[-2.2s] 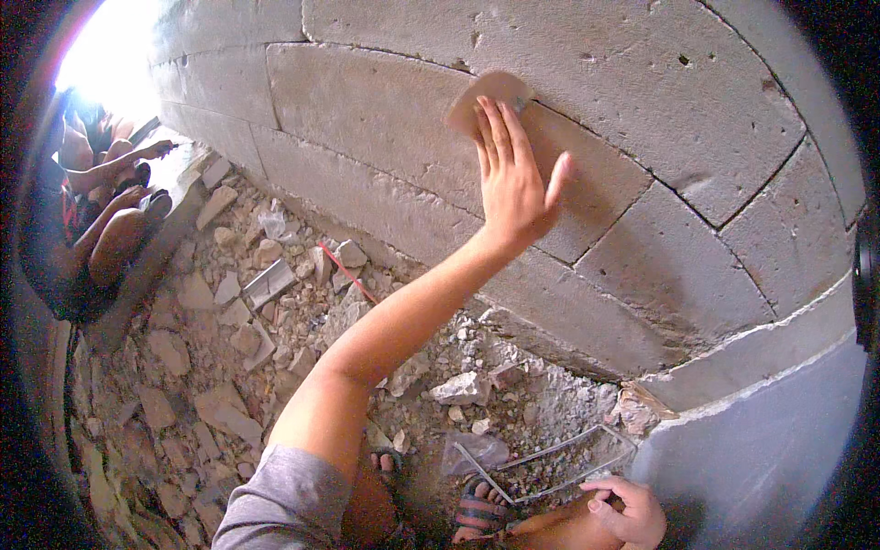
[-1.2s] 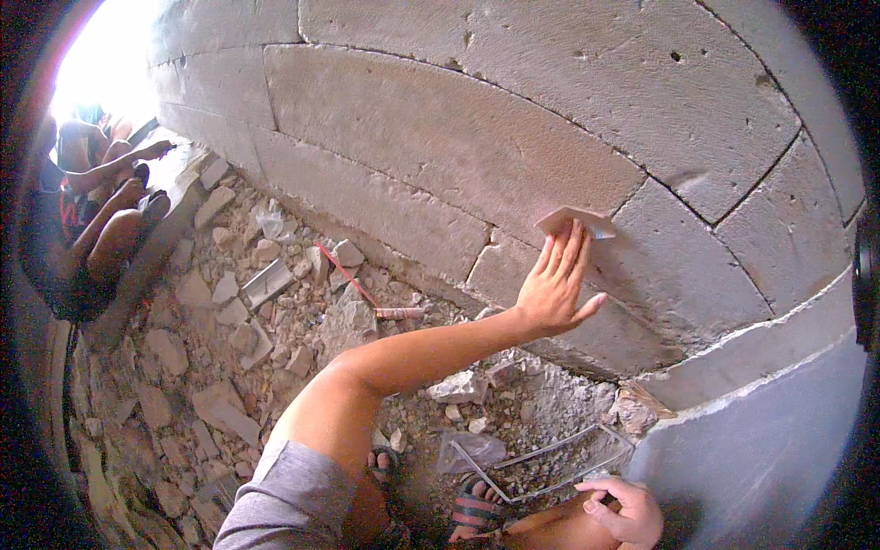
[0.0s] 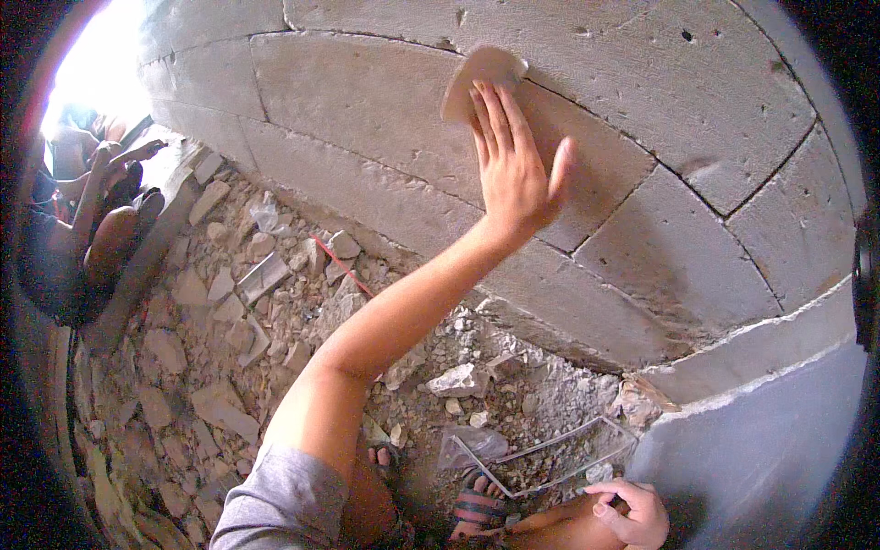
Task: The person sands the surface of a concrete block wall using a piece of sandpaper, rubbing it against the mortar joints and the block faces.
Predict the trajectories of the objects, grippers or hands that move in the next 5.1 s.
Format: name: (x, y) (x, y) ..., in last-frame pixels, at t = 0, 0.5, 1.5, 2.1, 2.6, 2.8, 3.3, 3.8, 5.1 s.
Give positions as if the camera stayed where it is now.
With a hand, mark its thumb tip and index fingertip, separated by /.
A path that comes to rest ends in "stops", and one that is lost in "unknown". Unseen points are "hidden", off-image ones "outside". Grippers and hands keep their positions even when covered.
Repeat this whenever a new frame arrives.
piece of sandpaper: (483, 82) (541, 155) (402, 100) (401, 121) (401, 143) (361, 122) (444, 178) (373, 145) (471, 155)
left hand: (579, 156)/(508, 99) (593, 229)/(547, 162) (487, 121)/(417, 101) (494, 143)/(422, 123) (487, 155)/(416, 143) (438, 121)/(376, 120) (520, 199)/(455, 176) (444, 134)/(386, 143) (556, 196)/(483, 154)
right hand: (601, 505)/(595, 489) (596, 509)/(591, 492) (589, 511)/(586, 493) (583, 508)/(581, 488) (584, 507)/(579, 487) (589, 506)/(584, 487) (582, 505)/(575, 488) (595, 511)/(589, 493) (586, 502)/(579, 485)

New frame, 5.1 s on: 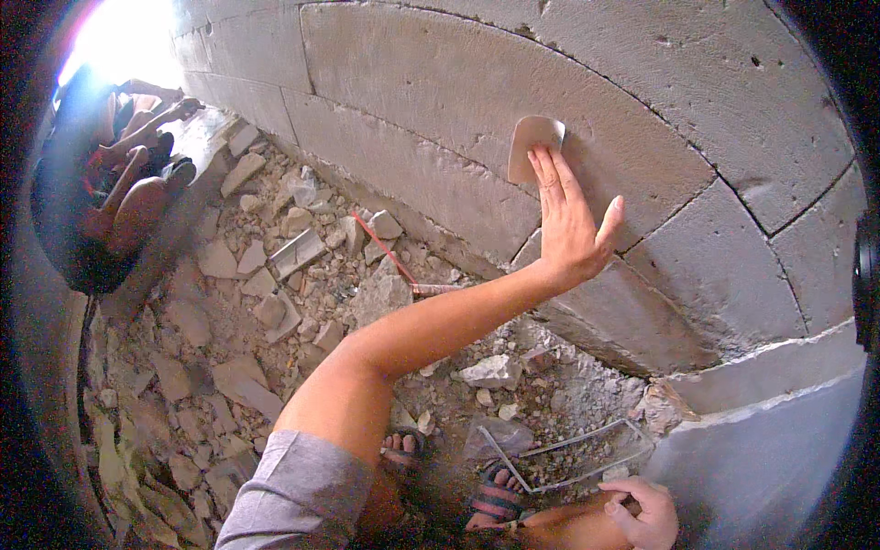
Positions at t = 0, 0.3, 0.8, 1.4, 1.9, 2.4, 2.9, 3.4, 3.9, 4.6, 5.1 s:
piece of sandpaper: (535, 146) (449, 71) (354, 58) (507, 106) (520, 76) (404, 41) (333, 107) (350, 82) (346, 84) (354, 71) (377, 9)
left hand: (615, 196)/(547, 146) (540, 96)/(461, 72) (425, 66)/(377, 49) (599, 162)/(522, 112) (619, 136)/(535, 89) (486, 12)/(406, 4) (361, 89)/(342, 98) (381, 73)/(346, 88) (384, 68)/(352, 88) (372, 37)/(352, 65) (451, 12)/(387, 2)
right hand: (615, 503)/(610, 485) (618, 499)/(612, 482) (624, 503)/(619, 486) (618, 497)/(614, 481) (617, 496)/(613, 479) (622, 499)/(615, 482) (624, 489)/(617, 473) (620, 477)/(612, 462) (623, 485)/(618, 468) (629, 486)/(624, 471) (630, 480)/(620, 470)

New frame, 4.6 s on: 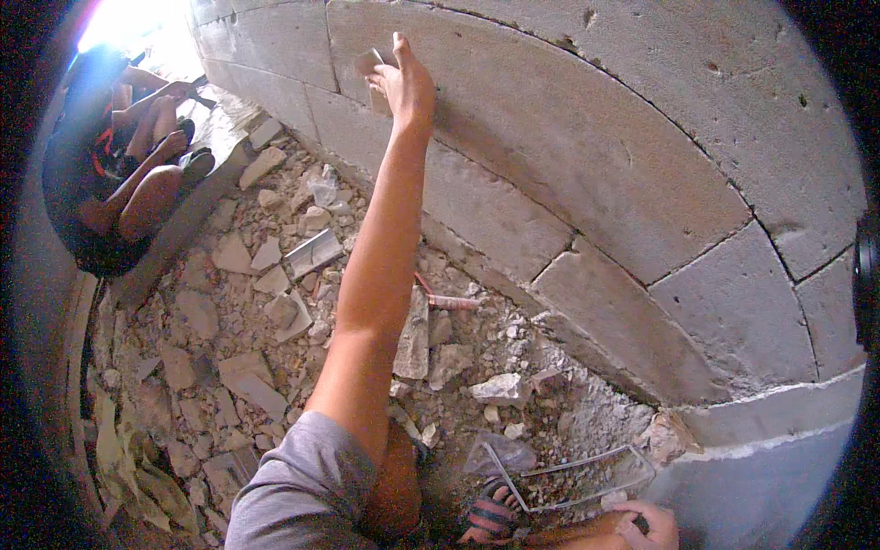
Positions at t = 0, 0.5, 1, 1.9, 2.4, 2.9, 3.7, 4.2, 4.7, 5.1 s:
piece of sandpaper: (373, 71) (398, 8) (494, 47) (419, 12) (490, 31) (387, 19) (397, 152) (405, 160) (401, 163) (384, 175)
left hand: (393, 37)/(372, 65) (478, 15)/(409, 0) (594, 120)/(515, 45) (489, 41)/(432, 12) (563, 88)/(492, 29) (461, 29)/(402, 14) (414, 143)/(402, 151) (418, 148)/(408, 159) (415, 162)/(404, 165) (388, 173)/(385, 182)
right hand: (625, 520)/(621, 504) (626, 513)/(618, 502) (623, 519)/(615, 506) (626, 543)/(622, 525) (627, 536)/(622, 520) (628, 537)/(624, 520) (624, 540)/(620, 521) (623, 537)/(617, 519) stops

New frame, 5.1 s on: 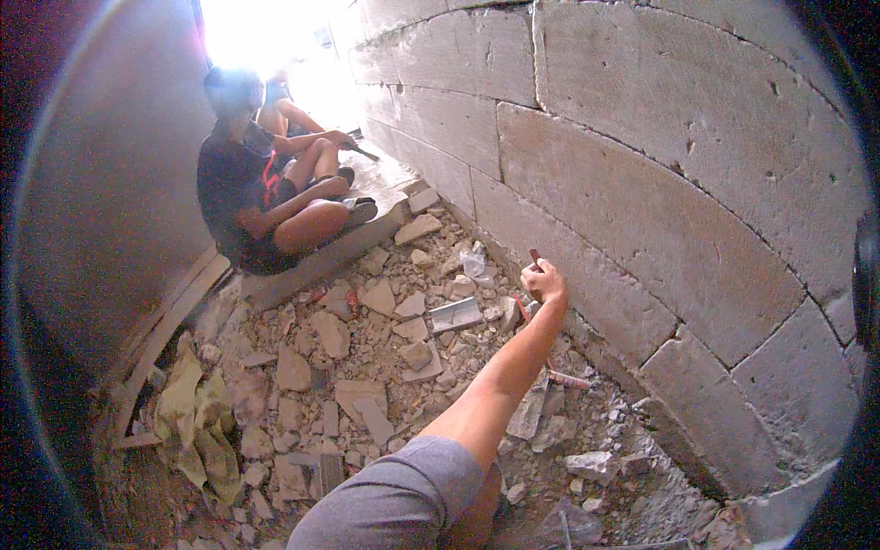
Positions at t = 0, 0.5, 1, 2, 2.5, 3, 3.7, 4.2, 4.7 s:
piece of sandpaper: (533, 260) hidden hidden (532, 307) (535, 305) (531, 299) (526, 289) (504, 291) (514, 279)
left hand: (538, 259)/(534, 266) (526, 279)/(516, 286) (532, 288)/(520, 285) (539, 321)/(524, 312) (530, 319)/(522, 317) (511, 298)/(507, 291) (525, 291)/(521, 291) (501, 282)/(501, 289) (512, 274)/(519, 273)

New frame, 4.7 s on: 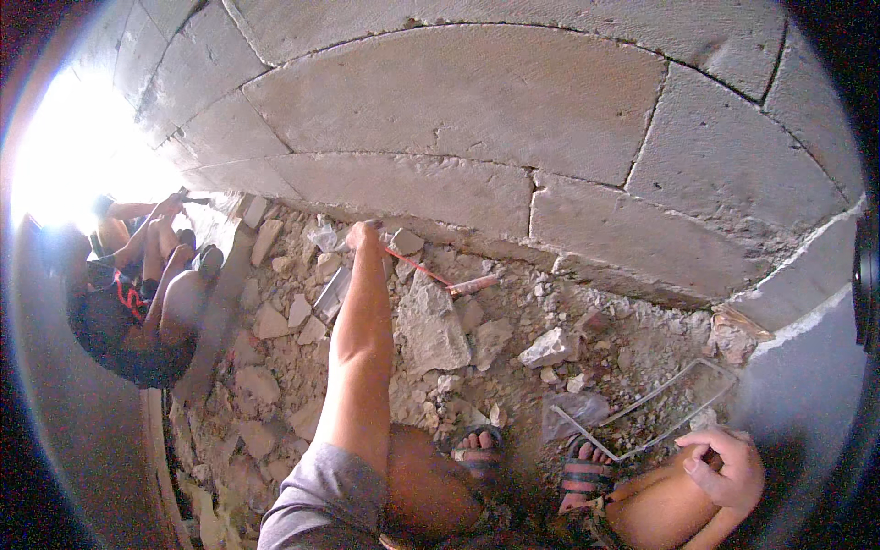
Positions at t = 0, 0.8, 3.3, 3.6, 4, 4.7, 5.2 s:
piece of sandpaper: (371, 224) (407, 56) (605, 270) (591, 255) (586, 252) (598, 261) (556, 221)
left hand: (366, 221)/(372, 216) (436, 80)/(426, 61) unknown
right hand: (689, 466)/(688, 445) (687, 466)/(688, 436) (612, 286)/(604, 265) (600, 275)/(590, 252) (597, 269)/(588, 251) (599, 280)/(591, 262) (563, 246)/(555, 221)

